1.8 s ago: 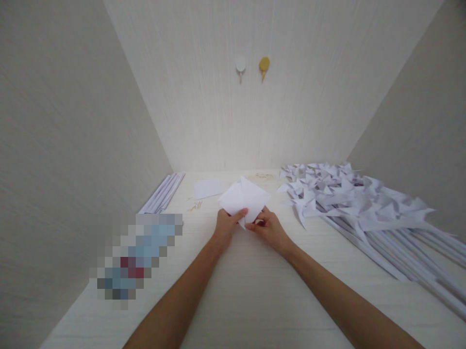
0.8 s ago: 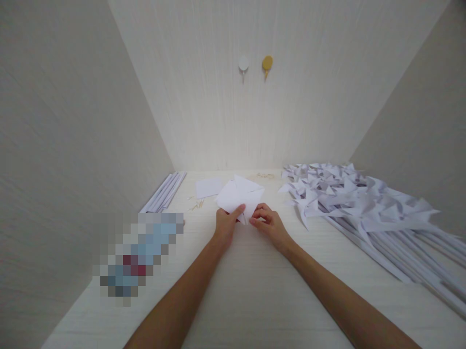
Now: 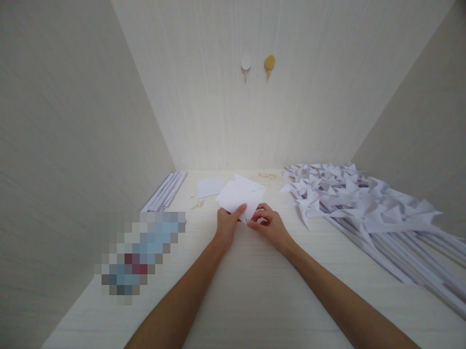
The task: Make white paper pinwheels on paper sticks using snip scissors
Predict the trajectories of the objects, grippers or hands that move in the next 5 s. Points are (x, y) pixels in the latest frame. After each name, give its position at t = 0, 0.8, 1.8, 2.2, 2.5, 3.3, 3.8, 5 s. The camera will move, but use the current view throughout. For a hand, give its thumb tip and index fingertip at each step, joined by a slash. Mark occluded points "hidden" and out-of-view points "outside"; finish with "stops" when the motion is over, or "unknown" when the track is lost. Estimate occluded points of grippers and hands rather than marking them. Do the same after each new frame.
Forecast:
right hand: (247, 222)/(249, 224) (260, 208)/(265, 214) (250, 217)/(252, 223) (250, 220)/(250, 221) (248, 218)/(252, 222) (248, 220)/(248, 219) (265, 204)/(270, 207) (251, 216)/(254, 220)

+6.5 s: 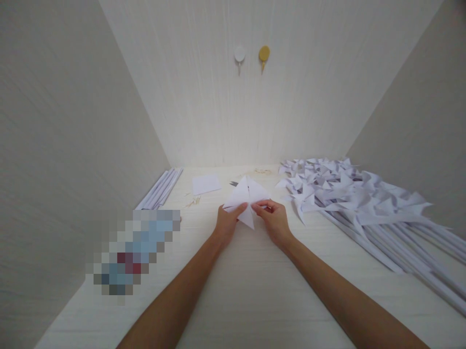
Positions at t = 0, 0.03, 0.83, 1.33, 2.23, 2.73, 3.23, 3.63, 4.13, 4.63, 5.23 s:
white paper pinwheel sheet: (247, 200) (247, 200) (245, 199) (249, 204) (247, 208) (244, 206) (247, 209) (246, 207) (246, 209) (235, 201) (236, 201)
left hand: (248, 204)/(246, 201) (248, 204)/(246, 201) (246, 203)/(243, 198) (245, 206)/(248, 202) (249, 210)/(246, 207) (246, 207)/(243, 202) (247, 209)/(246, 206) (247, 207)/(245, 205) (248, 210)/(245, 203) (236, 200)/(232, 194) (241, 201)/(238, 199)
right hand: (251, 205)/(252, 206) (251, 205)/(253, 206) (253, 205)/(269, 198) (254, 206)/(267, 196) (250, 211)/(262, 199) (252, 209)/(258, 203) (252, 207)/(254, 211) (251, 209)/(261, 196) (254, 210)/(263, 191) (251, 215)/(248, 206) (250, 205)/(250, 209)

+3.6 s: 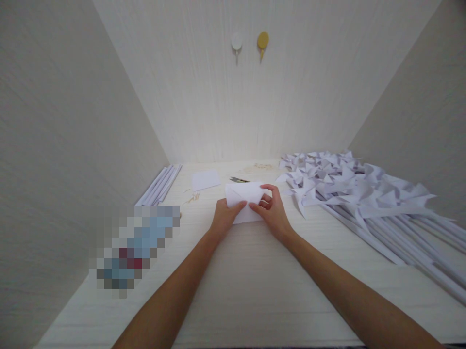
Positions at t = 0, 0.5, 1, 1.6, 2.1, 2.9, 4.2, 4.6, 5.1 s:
white paper pinwheel sheet: (245, 202) (246, 204) (235, 196) (236, 195) (240, 196) (242, 196) (250, 198) (251, 224) (251, 226)
left hand: (246, 202)/(245, 199) (248, 205)/(245, 198) (236, 195)/(232, 189) (241, 196)/(237, 193) (245, 198)/(242, 196) (246, 198)/(242, 196) (247, 199)/(248, 194) (249, 218)/(251, 202) (250, 225)/(252, 210)
right hand: (251, 204)/(261, 190) (253, 205)/(263, 185) (251, 209)/(248, 201) (250, 200)/(249, 203) (249, 198)/(250, 205) (249, 198)/(252, 207) (256, 198)/(269, 189) (255, 222)/(257, 198) (255, 224)/(256, 200)

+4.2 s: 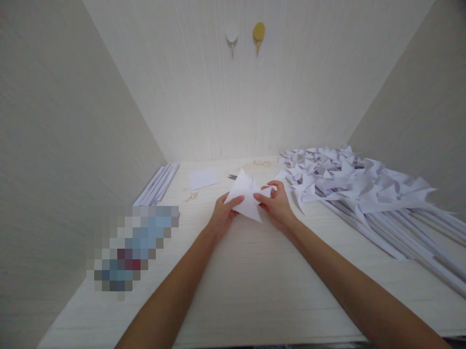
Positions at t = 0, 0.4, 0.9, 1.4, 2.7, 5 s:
white paper pinwheel sheet: (248, 196) (249, 222) (250, 224) (236, 197) (246, 198) (249, 215)
left hand: (244, 197)/(246, 192) (247, 216)/(249, 200) (248, 223)/(250, 208) (233, 196)/(228, 190) (245, 199)/(239, 193) (250, 215)/(248, 203)
right hand: (254, 196)/(268, 186) (254, 220)/(256, 196) (253, 222)/(254, 197) (250, 211)/(248, 207) (248, 199)/(249, 203) (249, 213)/(252, 192)

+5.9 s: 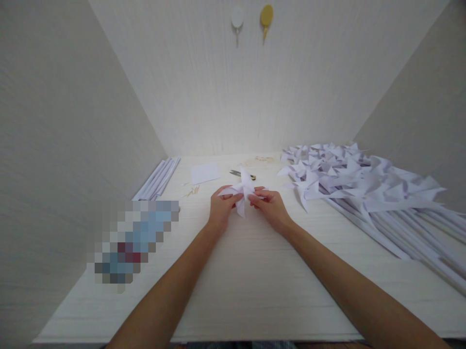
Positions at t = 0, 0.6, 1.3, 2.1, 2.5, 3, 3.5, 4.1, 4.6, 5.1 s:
white paper pinwheel sheet: (245, 192) (245, 192) (246, 193) (247, 193) (247, 192) (248, 192) (250, 195) (248, 192) (244, 228) (229, 226)
left hand: (244, 194)/(237, 190) (245, 195)/(237, 190) (247, 197)/(239, 191) (247, 196)/(239, 189) (246, 196)/(238, 188) (247, 196)/(237, 188) (248, 200)/(239, 189) (244, 193)/(236, 185) (235, 221)/(247, 206) (220, 219)/(236, 205)
right hand: (248, 196)/(250, 205) (250, 193)/(249, 200) (249, 195)/(250, 204) (250, 195)/(249, 203) (249, 195)/(250, 202) (251, 195)/(259, 195) (251, 198)/(264, 189) (269, 182)/(271, 186) (212, 182)/(211, 185) (199, 187)/(195, 191)

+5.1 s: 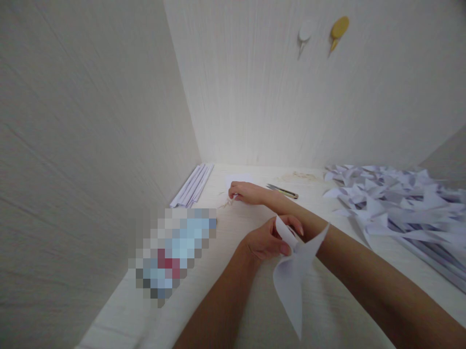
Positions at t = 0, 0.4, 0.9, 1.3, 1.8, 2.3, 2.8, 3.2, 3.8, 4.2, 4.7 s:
white paper pinwheel sheet: (297, 262) (300, 262) (283, 203) (290, 206) (291, 208) (293, 209) (294, 210) (295, 211) (295, 210) (297, 212) (293, 208)
small wooden toothpick: (229, 201) (232, 197) (267, 201) (311, 206) (299, 214) (295, 214) (298, 214) (297, 213) (297, 214) hidden hidden
left hand: (291, 254)/(299, 234) (293, 254)/(301, 235) (280, 205)/(272, 200) (288, 209)/(272, 202) (290, 212)/(276, 202) (292, 213)/(278, 204) (292, 215)/(277, 199) (294, 216)/(277, 197) (293, 216)/(277, 198) (294, 216)/(281, 197) (291, 213)/(278, 199)
right hand: (236, 199)/(231, 202) (237, 198)/(235, 202) (282, 199)/(276, 200) (320, 207)/(318, 217) (304, 215)/(301, 223) (301, 214)/(301, 224) (303, 213)/(304, 226) (303, 214)/(304, 226) (301, 215)/(304, 227) (302, 214)/(302, 225) (295, 217)/(294, 229)

